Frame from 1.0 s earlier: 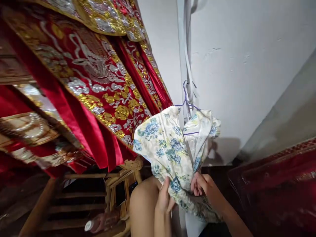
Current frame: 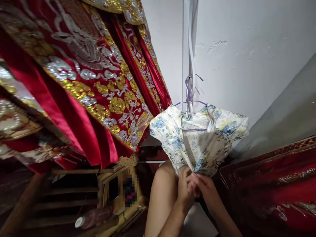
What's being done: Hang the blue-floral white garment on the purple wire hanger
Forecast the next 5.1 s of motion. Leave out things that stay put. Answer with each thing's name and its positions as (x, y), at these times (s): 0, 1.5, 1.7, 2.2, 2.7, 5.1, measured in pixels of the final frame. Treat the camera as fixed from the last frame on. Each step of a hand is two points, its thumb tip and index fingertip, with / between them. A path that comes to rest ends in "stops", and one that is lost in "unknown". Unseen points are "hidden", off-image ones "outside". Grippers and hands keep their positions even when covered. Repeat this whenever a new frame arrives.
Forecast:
white garment with blue floral print: (195, 144) (191, 134) (199, 140) (217, 182) (207, 188) (207, 154)
right hand: (189, 172)/(186, 184) (195, 156)/(197, 168) (193, 172)/(197, 187) unknown

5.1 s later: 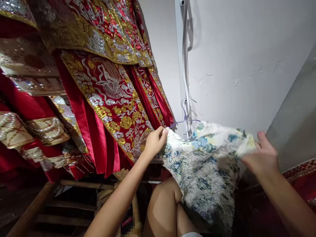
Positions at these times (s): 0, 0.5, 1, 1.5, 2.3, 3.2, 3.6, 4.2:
white garment with blue floral print: (203, 170) (177, 203) (194, 165) (186, 161) (187, 166) (205, 171) (199, 166) (195, 174)
purple wire hanger: (188, 122) (148, 180) (208, 131) (192, 129) stops
left hand: (167, 131)/(164, 137) (165, 136)/(176, 153) (161, 154)/(178, 153) (179, 192)/(176, 180) (184, 190)/(179, 181) (201, 187)/(202, 184) (190, 137)/(191, 141) (163, 167)/(164, 169)
right hand: (253, 125)/(227, 129) (195, 185)/(193, 153) (237, 155)/(239, 147) (200, 197)/(193, 187) (200, 187)/(204, 201) (198, 146)/(197, 152) (194, 146)/(195, 153) (205, 194)/(207, 205)

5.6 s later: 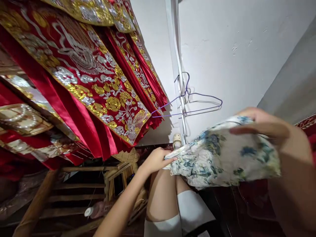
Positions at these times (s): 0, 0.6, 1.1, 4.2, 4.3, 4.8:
white garment with blue floral print: (220, 158) (183, 152) (189, 147) (172, 139) (172, 139) (182, 146)
purple wire hanger: (187, 105) (187, 105) (197, 114) (184, 113) stops
left hand: (177, 161)/(169, 165) (153, 150)/(153, 154) (164, 115)/(169, 109) (172, 162)/(169, 158) (172, 161)/(170, 157) (173, 162)/(165, 155)
right hand: (195, 133)/(192, 130) (206, 128)/(205, 129) (214, 138)/(205, 133) (176, 170)/(177, 167) (188, 163)/(181, 163) (192, 163)/(193, 170)

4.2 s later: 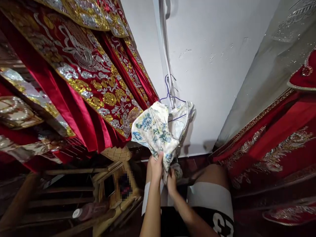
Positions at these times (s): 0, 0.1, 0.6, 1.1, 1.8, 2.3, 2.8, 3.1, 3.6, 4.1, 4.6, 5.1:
white garment with blue floral print: (163, 133) (163, 133) (172, 137) (183, 130) (179, 139) (178, 142) (172, 129) (184, 137) (188, 166) (178, 163) (175, 153) (176, 146)
left hand: (163, 152)/(161, 150) (163, 151)/(162, 149) (164, 152)/(157, 148) (183, 164)/(181, 154) (188, 166)/(188, 168) (175, 112)/(177, 114) (136, 128)/(137, 130) (154, 145)/(155, 147) (193, 166)/(193, 147) (165, 157)/(163, 141) (163, 162)/(154, 158) (149, 133)/(150, 135)
right hand: (167, 161)/(168, 159) (178, 153)/(172, 155) (181, 150)/(182, 157) (178, 158)/(178, 163) (176, 107)/(176, 112) (176, 112)/(175, 118) (178, 135)/(177, 140) (183, 154)/(184, 161) (189, 147)/(178, 154) (174, 143)/(176, 142) (189, 122)/(185, 111) (196, 119)/(195, 120)

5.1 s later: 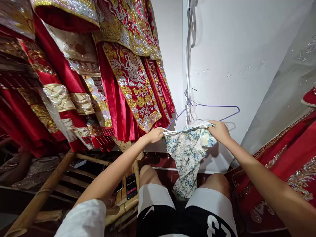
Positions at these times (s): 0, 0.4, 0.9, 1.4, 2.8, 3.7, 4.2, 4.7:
white garment with blue floral print: (188, 151) (190, 151) (192, 143) (184, 145) (178, 145) (184, 144) (179, 141) (186, 143)
purple wire hanger: (200, 115) (200, 115) (193, 110) (187, 106) (189, 110) (193, 112) (187, 111) (192, 111)
left hand: (163, 134)/(164, 137) (173, 117)/(175, 117) unknown
right hand: (210, 128)/(208, 129) (215, 128)/(214, 114) (221, 113)/(220, 119) (220, 124)/(208, 125) (205, 128)/(209, 118) (206, 123)/(212, 118) (198, 125)/(203, 116) (190, 156)/(195, 162)

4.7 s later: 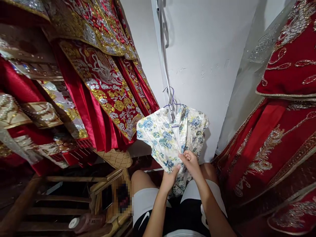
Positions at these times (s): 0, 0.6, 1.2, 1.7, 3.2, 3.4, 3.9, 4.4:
white garment with blue floral print: (173, 142) (173, 140) (174, 140) (178, 143) (185, 167) (190, 168) (171, 150) (181, 143)
left hand: (181, 166)/(177, 158) (172, 162)/(164, 157) (181, 164)/(183, 166) (175, 118)/(176, 117) (184, 146)/(186, 138) (182, 149)/(181, 153) (154, 146)/(148, 149) (157, 124)/(158, 124)
right hand: (178, 154)/(183, 158) (183, 157)/(181, 163) (178, 115)/(178, 118) (177, 117)/(177, 121) unknown

